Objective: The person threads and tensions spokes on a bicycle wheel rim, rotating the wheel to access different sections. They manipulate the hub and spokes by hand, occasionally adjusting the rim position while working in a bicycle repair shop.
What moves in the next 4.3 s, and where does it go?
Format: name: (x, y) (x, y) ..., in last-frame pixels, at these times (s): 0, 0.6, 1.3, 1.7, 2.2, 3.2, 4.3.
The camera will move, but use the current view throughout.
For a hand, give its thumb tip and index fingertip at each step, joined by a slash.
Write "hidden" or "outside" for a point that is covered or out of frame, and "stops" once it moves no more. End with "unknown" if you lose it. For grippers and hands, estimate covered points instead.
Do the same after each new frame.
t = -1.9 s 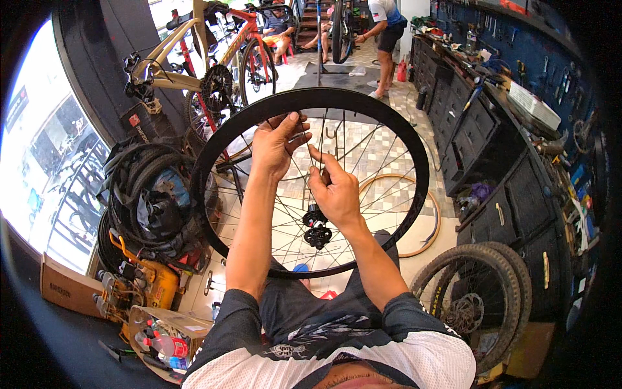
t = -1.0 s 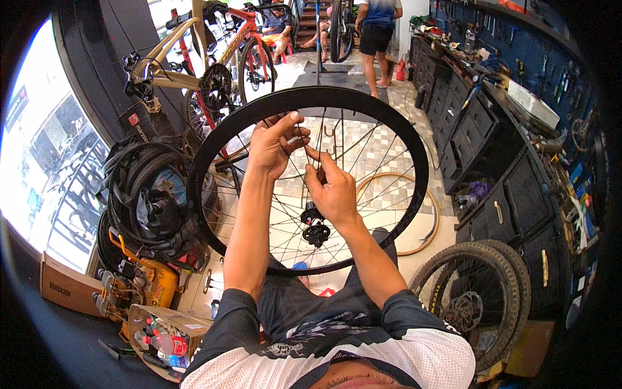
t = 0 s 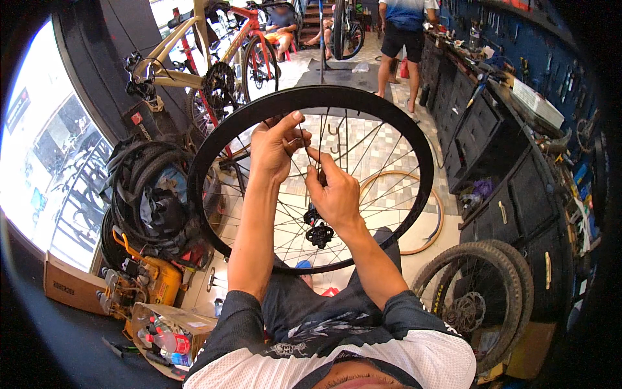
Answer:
left hand: (294, 114)/(295, 114) (297, 111)/(302, 112) (295, 115)/(296, 115) (289, 113)/(298, 114) (335, 141)/(301, 111) (355, 113)/(351, 114) (356, 117)/(352, 120)
right hand: (311, 169)/(312, 151) (312, 170)/(313, 151) (310, 168)/(312, 150) (310, 169)/(311, 152) (324, 174)/(323, 166) (339, 176)/(362, 146) (346, 174)/(352, 147)

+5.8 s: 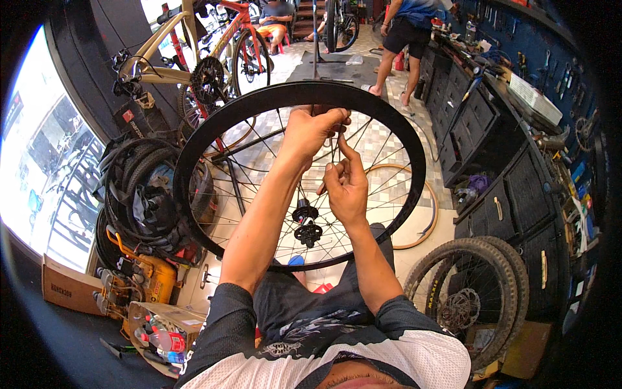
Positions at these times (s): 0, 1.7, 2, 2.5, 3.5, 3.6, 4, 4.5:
black spoked bicycle wheel: (300, 179) (301, 183) (301, 180) (301, 177) (295, 166) (299, 160) (298, 172) (298, 170)
left hand: (347, 112)/(343, 112) (342, 116)/(344, 116) (341, 112)/(343, 115) (343, 108)/(345, 114) (273, 96)/(262, 95) (236, 101)/(238, 98) (215, 170)/(212, 157) (285, 202)/(275, 202)
right hand: (327, 166)/(337, 139) (325, 169)/(337, 141) (325, 166)/(336, 139) (325, 163)/(337, 135) (433, 164)/(408, 175) (440, 139)/(419, 156) (411, 110)/(404, 130) (399, 105)/(392, 119)

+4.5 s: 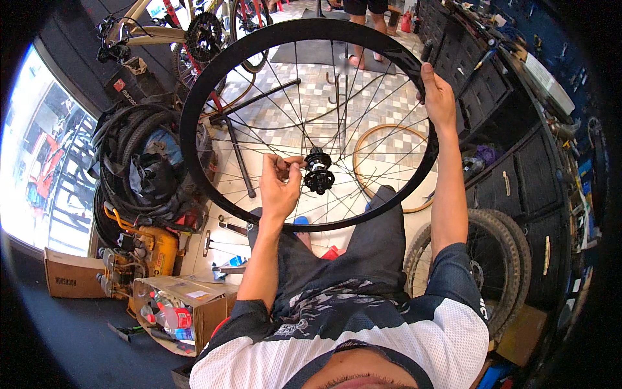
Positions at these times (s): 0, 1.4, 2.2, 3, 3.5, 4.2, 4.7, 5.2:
left hand: (296, 162)/(284, 163) (282, 147)/(264, 138) (265, 62)/(266, 64) (263, 59)/(264, 63) (262, 61)/(262, 63) (260, 62)/(261, 65) (272, 87)/(275, 80) (324, 72)/(309, 63)
right hand: (424, 64)/(413, 79) (309, 141)/(302, 136) (291, 118)/(280, 118) (293, 117)/(291, 115) (294, 122)/(306, 113) (299, 125)/(313, 123) (333, 95)/(337, 90) (334, 112)/(331, 109)

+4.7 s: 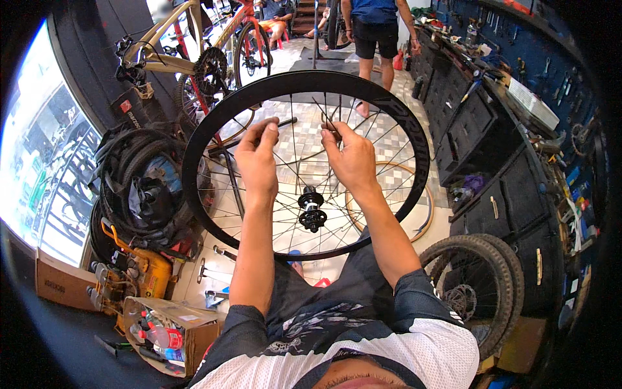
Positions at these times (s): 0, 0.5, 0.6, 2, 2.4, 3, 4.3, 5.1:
left hand: (273, 125)/(275, 119) (317, 114)/(305, 105) (321, 109)/(316, 104) (326, 101)/(329, 103) (327, 102)/(330, 104) (325, 100)/(323, 101) (273, 206)/(268, 197) (290, 180)/(294, 182)
right hand: (325, 133)/(328, 129) (325, 148)/(322, 146) (326, 151)/(321, 149) (320, 162)/(312, 157) (324, 158)/(323, 157) (328, 166)/(337, 167) (406, 100)/(406, 100) (353, 212)/(346, 187)

